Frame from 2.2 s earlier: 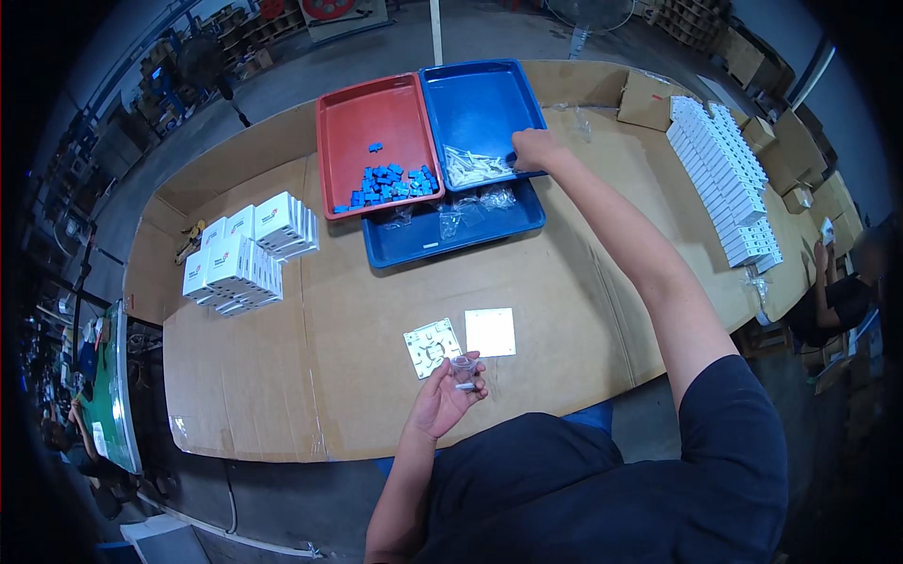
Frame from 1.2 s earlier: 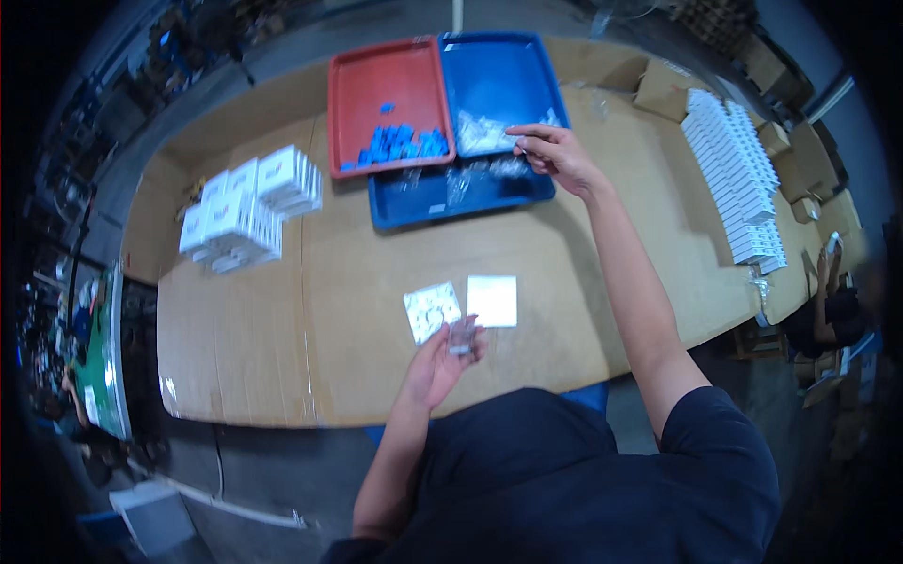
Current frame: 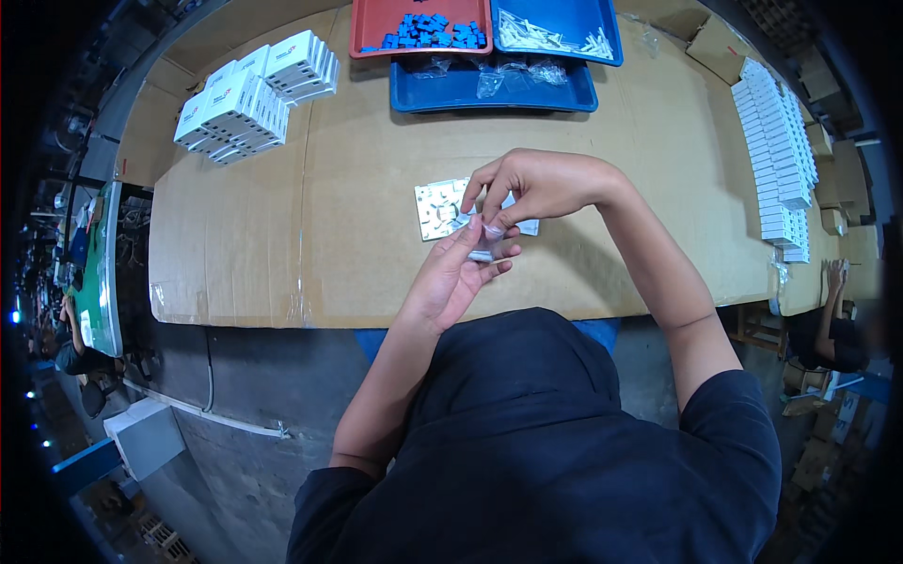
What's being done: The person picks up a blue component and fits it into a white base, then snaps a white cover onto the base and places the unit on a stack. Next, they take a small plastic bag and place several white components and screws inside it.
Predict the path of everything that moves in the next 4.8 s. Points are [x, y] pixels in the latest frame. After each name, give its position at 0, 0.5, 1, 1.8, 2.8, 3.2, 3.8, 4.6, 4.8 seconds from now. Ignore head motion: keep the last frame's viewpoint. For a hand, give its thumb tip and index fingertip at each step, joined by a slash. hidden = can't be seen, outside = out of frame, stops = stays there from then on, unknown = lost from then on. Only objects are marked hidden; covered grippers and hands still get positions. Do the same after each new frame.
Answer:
small clear plastic bag: [485, 241] [486, 230] [480, 232] [479, 230] [476, 232] [475, 223] [488, 233] [504, 238] [493, 182]
white plastic wall plug: hidden hidden hidden hidden hidden hidden hidden [584, 34] [552, 103]
left hand: [468, 217]/[499, 216] [468, 217]/[500, 217] [467, 214]/[500, 220] [448, 207]/[499, 218] [463, 212]/[494, 225] [461, 209]/[487, 209] [483, 235]/[496, 216] [487, 211]/[514, 222] [467, 159]/[509, 160]
right hand: [499, 228]/[491, 229] [513, 207]/[515, 205] [483, 215]/[479, 208] [501, 208]/[495, 203] [496, 237]/[491, 233] [500, 207]/[488, 202] [595, 43]/[589, 36] [597, 37]/[588, 29] [571, 103]/[560, 96]

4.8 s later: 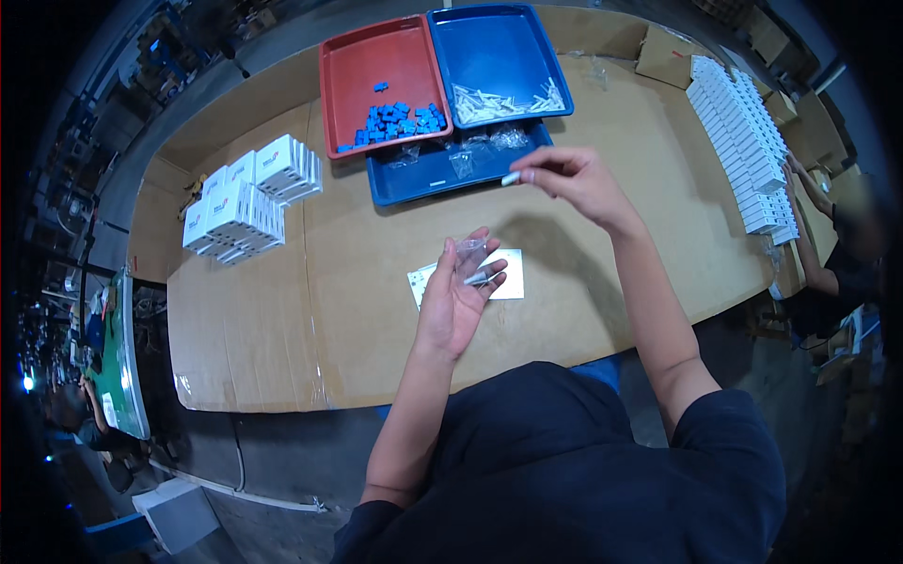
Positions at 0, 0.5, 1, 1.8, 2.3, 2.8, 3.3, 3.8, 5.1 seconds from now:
small clear plastic bag: [473, 261] [492, 280] [489, 289] [478, 302] [489, 314] [467, 312] [435, 265] [454, 277] [442, 279]
white plastic wall plug: [509, 179] [489, 263] hidden hidden hidden hidden hidden hidden hidden
metal screw: hidden hidden hidden hidden hidden hidden [479, 187] [452, 259] hidden
left hand: [446, 246]/[484, 237] [465, 255]/[503, 253] [467, 262]/[499, 262] [467, 270]/[491, 266] [482, 302]/[502, 295] [455, 304]/[479, 286] [405, 256]/[441, 238] [427, 262]/[462, 251] [435, 268]/[442, 257]
right hand: [526, 175]/[516, 169] [504, 257]/[496, 251] [499, 274]/[497, 279] [481, 297]/[496, 298] [496, 102]/[491, 99] [503, 85]/[502, 87] [500, 174]/[491, 164] [463, 257]/[461, 248] [451, 269]/[439, 265]

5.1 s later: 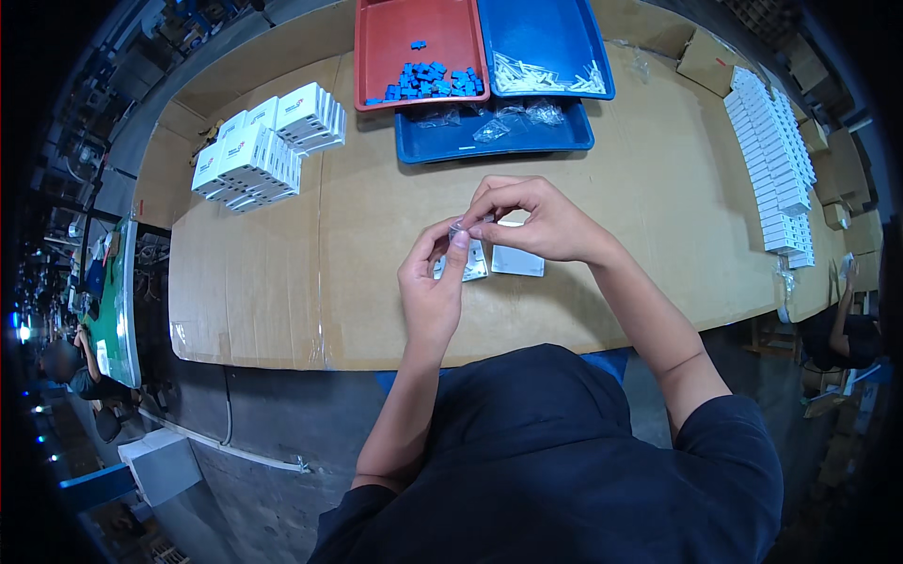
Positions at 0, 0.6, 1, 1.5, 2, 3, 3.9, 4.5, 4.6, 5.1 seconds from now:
left hand: [460, 231]/[468, 221] [447, 231]/[453, 222] [445, 231]/[451, 223] [445, 234]/[448, 224] [445, 238]/[447, 230] [467, 245]/[467, 234] [461, 245]/[458, 236] [462, 247]/[457, 236] [463, 246]/[460, 236] [469, 247]/[466, 239]
right hand: [478, 234]/[466, 228] [482, 231]/[476, 215] [482, 228]/[479, 221] [486, 229]/[483, 224] [486, 233]/[482, 227] [484, 241]/[481, 235] stops

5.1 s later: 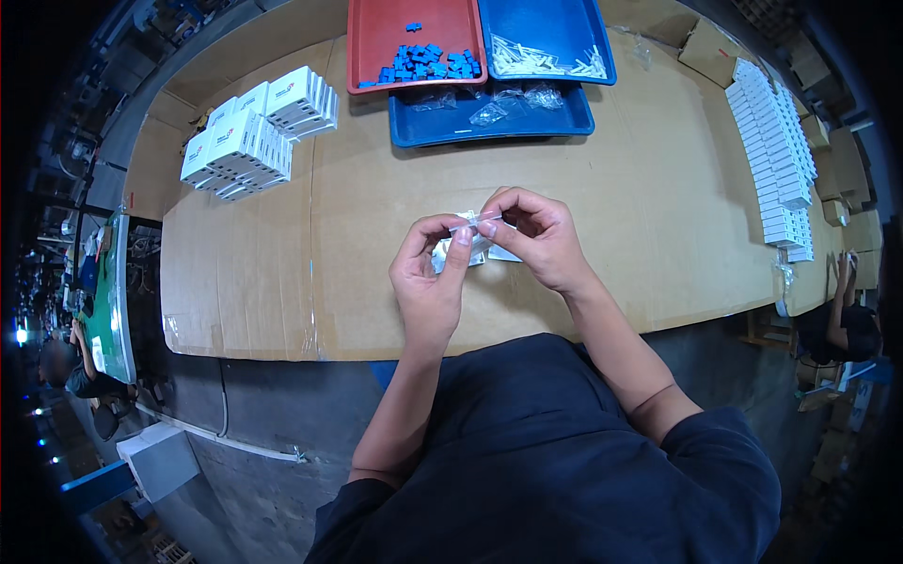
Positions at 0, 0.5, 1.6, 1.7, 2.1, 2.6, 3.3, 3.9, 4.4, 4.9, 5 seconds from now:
right hand: [484, 229]/[481, 224] [484, 231]/[482, 224] [481, 241]/[481, 233] [481, 243]/[483, 236] [481, 242]/[480, 233] [478, 235]/[477, 225] [488, 232]/[486, 226] [497, 217]/[488, 217] [500, 225]/[489, 210] [492, 238]/[489, 215] [492, 240]/[488, 213]

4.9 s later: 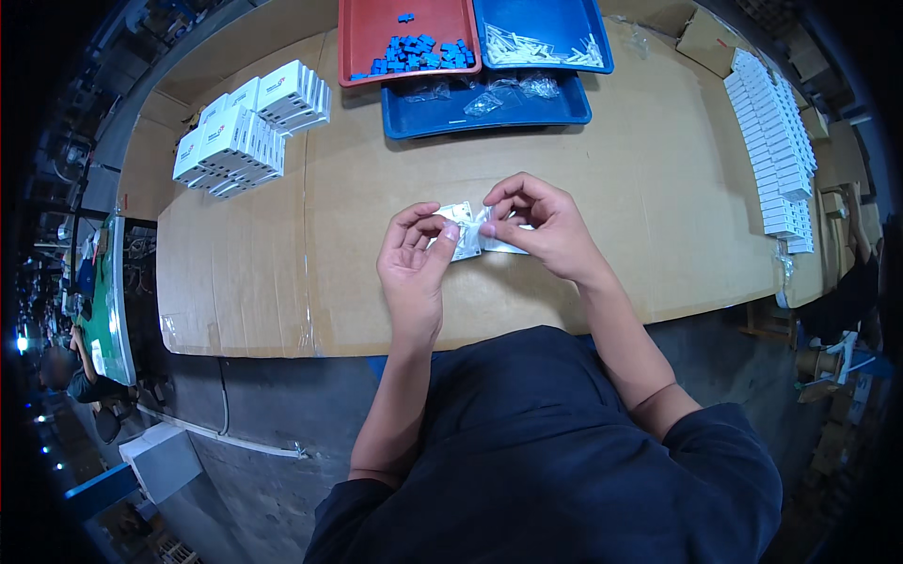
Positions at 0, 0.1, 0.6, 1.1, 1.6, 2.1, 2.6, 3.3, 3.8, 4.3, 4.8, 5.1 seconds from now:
small clear plastic bag: [471, 228] [468, 229] [469, 232] [467, 231] [464, 226] [450, 226] [450, 221] [471, 227] [466, 225] [457, 237] stops
left hand: [449, 229]/[437, 213] [451, 229]/[436, 209] [454, 234]/[437, 209] [444, 229]/[443, 216] [445, 226]/[452, 218] [444, 232]/[436, 213] [435, 229]/[427, 210] [459, 240]/[445, 207] [442, 235]/[453, 226] [435, 232]/[443, 229] [436, 243]/[434, 233] [438, 244]/[436, 237]
right hand: [488, 229]/[485, 206] [488, 231]/[483, 204] [478, 244]/[468, 218] [481, 237]/[473, 220] [478, 233]/[471, 217] [471, 236]/[463, 213] [479, 222]/[472, 204] [491, 206]/[485, 186] [486, 216]/[475, 204] [476, 223]/[461, 226] [466, 237]/[460, 230] [468, 239]/[465, 232]

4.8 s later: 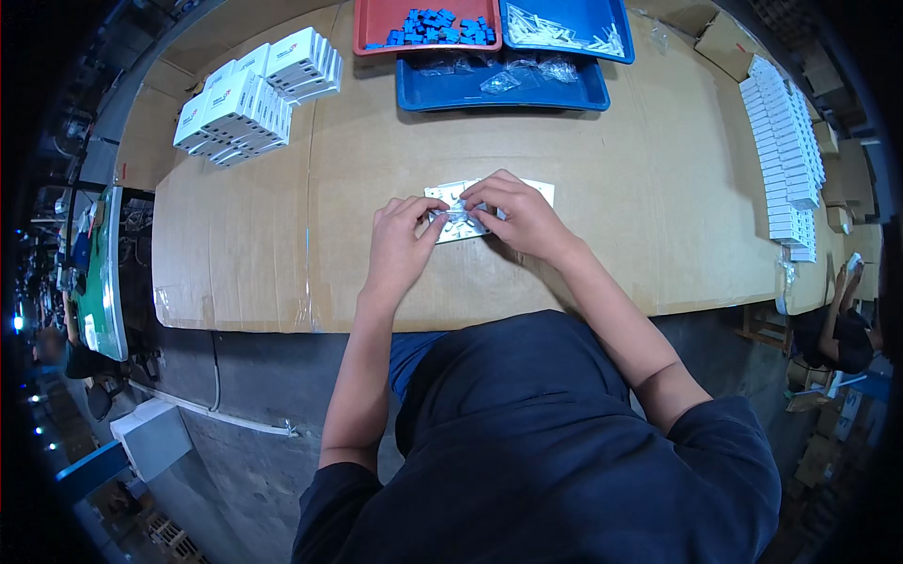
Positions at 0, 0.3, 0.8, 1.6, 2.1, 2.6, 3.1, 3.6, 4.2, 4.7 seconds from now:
small blue component: hidden hidden hidden hidden hidden hidden hidden [440, 12] outside outside
left hand: [446, 219]/[444, 210] [447, 221]/[445, 214] [446, 233]/[444, 220] [462, 252]/[454, 220] [463, 253]/[457, 225] [463, 253]/[433, 195] [464, 249]/[434, 197] [465, 248]/[436, 198] stops
right hand: [477, 215]/[471, 208] [478, 217]/[476, 210] [482, 221]/[480, 215] [486, 225]/[477, 217] [492, 222]/[489, 217] [515, 110]/[508, 101] [457, 18]/[437, 10] [450, 21]/[436, 6] outside [592, 3]/outside

